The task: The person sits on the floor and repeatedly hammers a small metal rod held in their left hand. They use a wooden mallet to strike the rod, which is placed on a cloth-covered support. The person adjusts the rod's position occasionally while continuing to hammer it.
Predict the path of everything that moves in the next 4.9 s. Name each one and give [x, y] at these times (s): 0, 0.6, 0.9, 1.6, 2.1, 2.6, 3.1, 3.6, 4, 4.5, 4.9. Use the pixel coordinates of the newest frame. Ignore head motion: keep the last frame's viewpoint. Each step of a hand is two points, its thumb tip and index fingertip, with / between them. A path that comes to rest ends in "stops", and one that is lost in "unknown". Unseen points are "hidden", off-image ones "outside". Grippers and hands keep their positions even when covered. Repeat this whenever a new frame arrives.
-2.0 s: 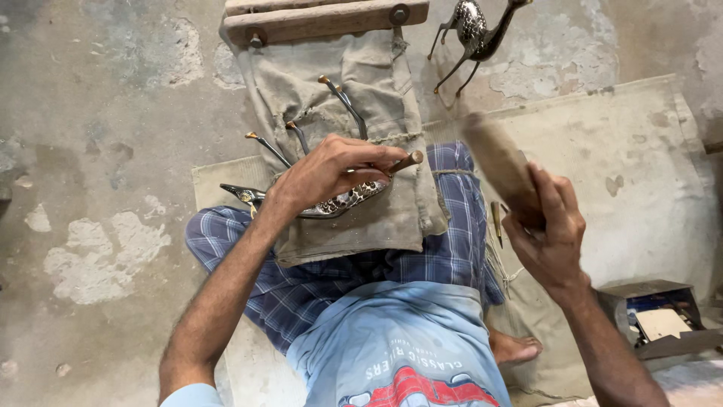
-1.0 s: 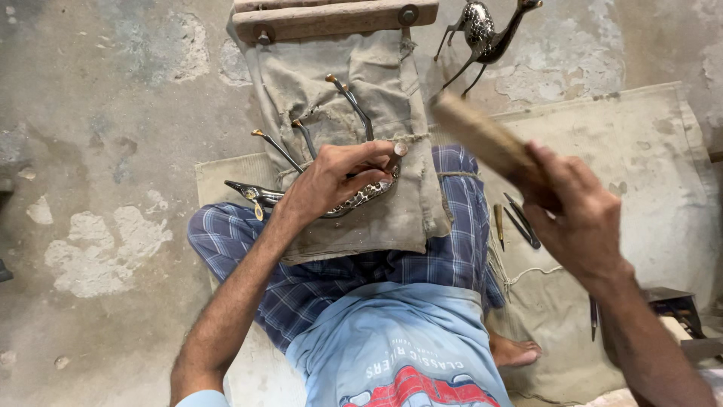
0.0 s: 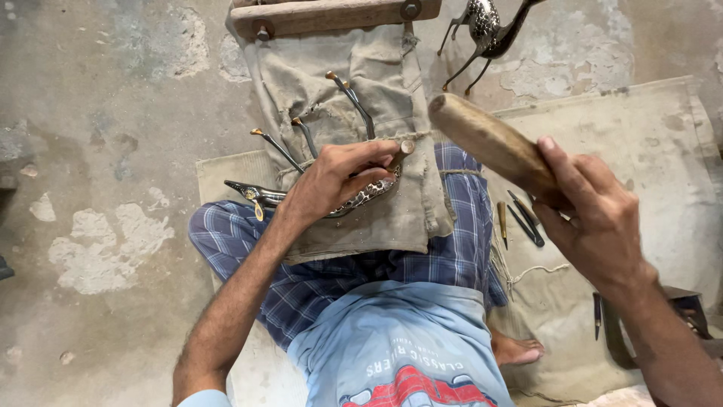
wooden mallet: [511, 156] [512, 168] [512, 152] [509, 162] [498, 185] [565, 191] [481, 164] [460, 156] [437, 123] [448, 136] [426, 120]
small metal rod (punch): [399, 156] [400, 157] [401, 157] [404, 158] [400, 160] [347, 132] [334, 150] [325, 165] stops
left hand: [389, 178]/[397, 146] [390, 176]/[400, 143] [388, 177]/[400, 146] [389, 176]/[403, 148] [390, 176]/[406, 149] [346, 157]/[345, 118] [342, 177]/[331, 132] [339, 185]/[315, 153] stops
right hand: [528, 194]/[532, 150] [529, 195]/[529, 150] [526, 198]/[534, 148] [521, 203]/[536, 154] [517, 207]/[530, 159] [509, 229]/[528, 209] [481, 218]/[494, 179] [485, 184]/[466, 137] [475, 155]/[456, 100] [470, 149]/[436, 111] [470, 155]/[447, 109]

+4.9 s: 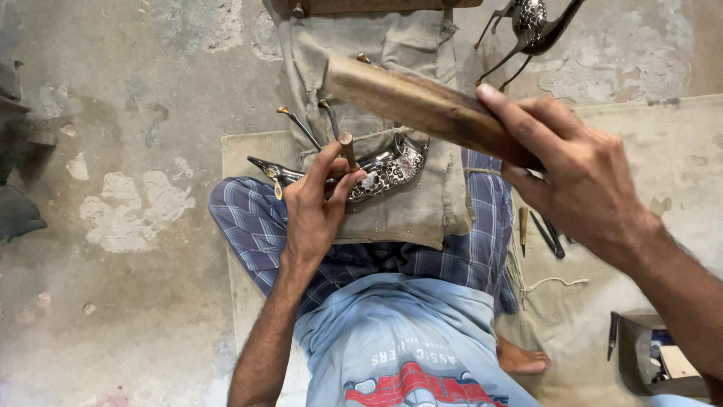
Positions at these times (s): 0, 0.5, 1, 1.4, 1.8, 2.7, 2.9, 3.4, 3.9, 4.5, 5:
wooden mallet: [458, 118] [473, 136] [485, 141] [479, 119] [473, 140] [488, 101] [479, 110] [499, 154] [502, 137] [495, 145] [496, 144]
small metal rod (punch): [349, 155] [353, 155] [357, 157] [361, 152] [359, 152] [367, 140] [363, 137] [372, 144] stops
left hand: [359, 176]/[341, 140] [359, 176]/[345, 142] [361, 175]/[350, 139] [361, 175]/[353, 136] [359, 175]/[353, 135] [366, 166]/[362, 125] [366, 167]/[358, 125] [368, 169]/[366, 127] stops
right hand: [498, 158]/[481, 108] [496, 152]/[476, 109] [500, 158]/[487, 113] [509, 167]/[502, 111] [506, 170]/[508, 121] [513, 160]/[512, 96] [508, 149]/[511, 90] [518, 173]/[491, 128] [529, 158]/[518, 107] [520, 166]/[510, 115] [524, 165]/[514, 119]

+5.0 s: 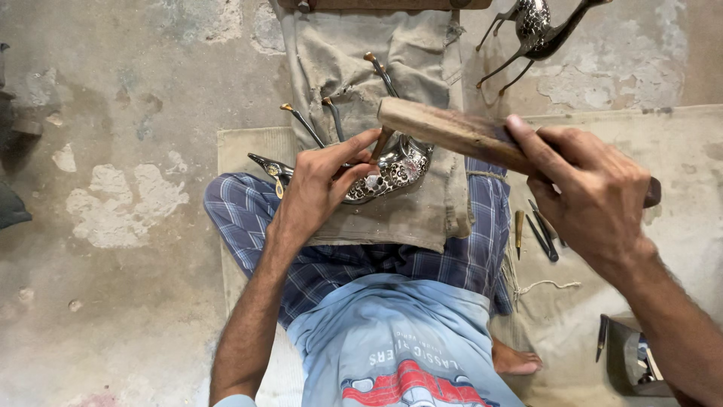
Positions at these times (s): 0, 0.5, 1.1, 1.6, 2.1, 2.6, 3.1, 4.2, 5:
wooden mallet: [503, 147] [501, 147] [493, 151] [514, 142] [503, 131] [507, 113] [499, 125] [508, 147] [509, 169]
small metal rod (punch): [381, 144] [382, 143] [385, 142] [379, 137] [379, 133] [380, 134] [380, 133] [387, 128] [403, 148]
left hand: [373, 169]/[378, 126] [374, 170]/[379, 124] [375, 171]/[382, 126] [374, 166]/[377, 120] [376, 162]/[378, 116] [375, 161]/[378, 116] [376, 163]/[380, 117] [382, 160]/[385, 111] [389, 171]/[407, 136]
right hand: [528, 168]/[523, 122] [529, 168]/[528, 123] [518, 175]/[518, 129] [537, 161]/[521, 118] [526, 166]/[519, 110] [538, 162]/[528, 97] [534, 164]/[519, 108] [526, 188]/[539, 141] [535, 201]/[545, 146]

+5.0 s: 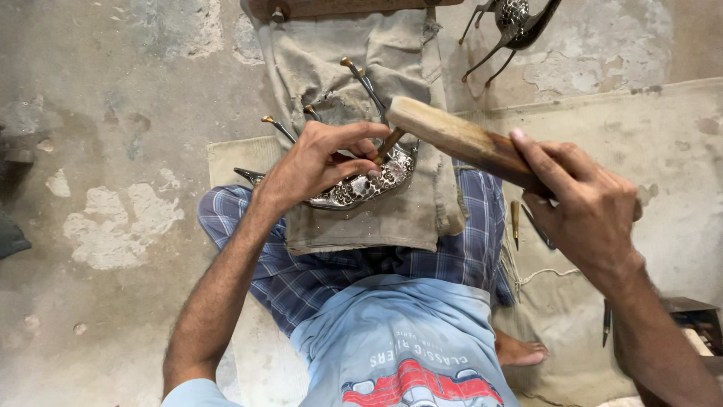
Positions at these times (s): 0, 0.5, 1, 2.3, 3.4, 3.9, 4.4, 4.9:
wooden mallet: [497, 156] [507, 151] [506, 156] [526, 184] [474, 212] [480, 219] [507, 236] [492, 242]
small metal rod (punch): [387, 144] [390, 143] [392, 146] [399, 150] [418, 167] [417, 172] [418, 175] [420, 180]
left hand: [375, 168]/[390, 131] [375, 171]/[392, 135] [376, 174]/[395, 136] [373, 172]/[400, 141] [391, 182]/[420, 162] [389, 183]/[418, 164] [388, 185]/[416, 167] [390, 189]/[420, 171]
right hand: [526, 186]/[530, 130] [521, 196]/[535, 136] [514, 205]/[520, 153] [507, 213]/[538, 158] [477, 254]/[491, 208] [479, 256]/[501, 227] [473, 263]/[495, 240] [464, 274]/[483, 246]

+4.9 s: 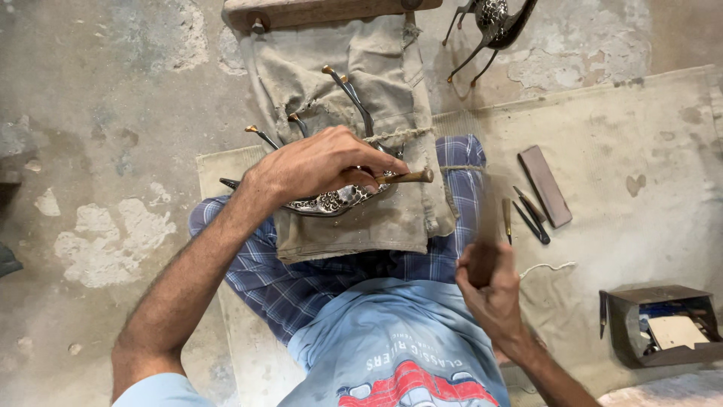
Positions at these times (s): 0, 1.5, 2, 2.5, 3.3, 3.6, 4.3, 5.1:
wooden mallet: [487, 235] [491, 217] [455, 220] [462, 211] [488, 230] [460, 221] [463, 227] [461, 208]
right hand: [460, 269]/[477, 241] [450, 256]/[474, 228] [446, 269]/[469, 224] [454, 260]/[482, 232] [446, 265]/[473, 243] [444, 267]/[470, 245] [443, 268]/[470, 252] [446, 254]/[470, 225]

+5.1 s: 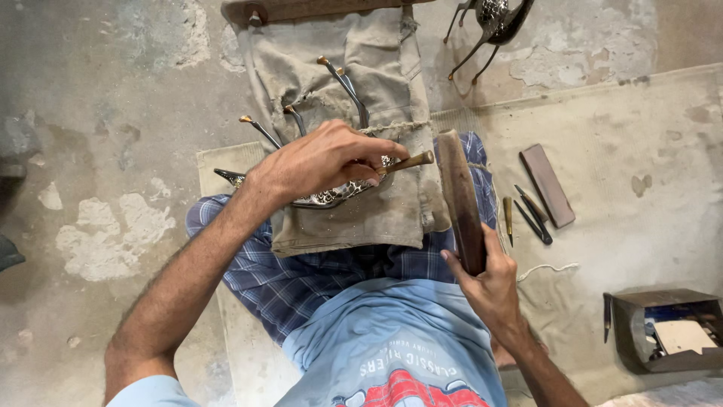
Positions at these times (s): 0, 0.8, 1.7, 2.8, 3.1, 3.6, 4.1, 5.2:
wooden mallet: [462, 208] [508, 234] [496, 217] [481, 244] [455, 230] [469, 237] [489, 224] [452, 221]
small metal rod (punch): [408, 163] [405, 171] [406, 173] [408, 181] [407, 182] [407, 182] [402, 171] [406, 178]
left hand: [377, 176]/[407, 155] [381, 187]/[408, 161] [379, 186]/[405, 160] [373, 182]/[406, 167] [373, 184]/[407, 169] [375, 184]/[410, 171] [373, 188]/[404, 158] [372, 182]/[409, 166]
right hand: [446, 254]/[471, 226] [453, 260]/[484, 239] [443, 255]/[469, 239] [430, 273]/[454, 254] [433, 272]/[455, 260] [434, 268]/[459, 251] [444, 256]/[471, 235] [431, 269]/[460, 242]

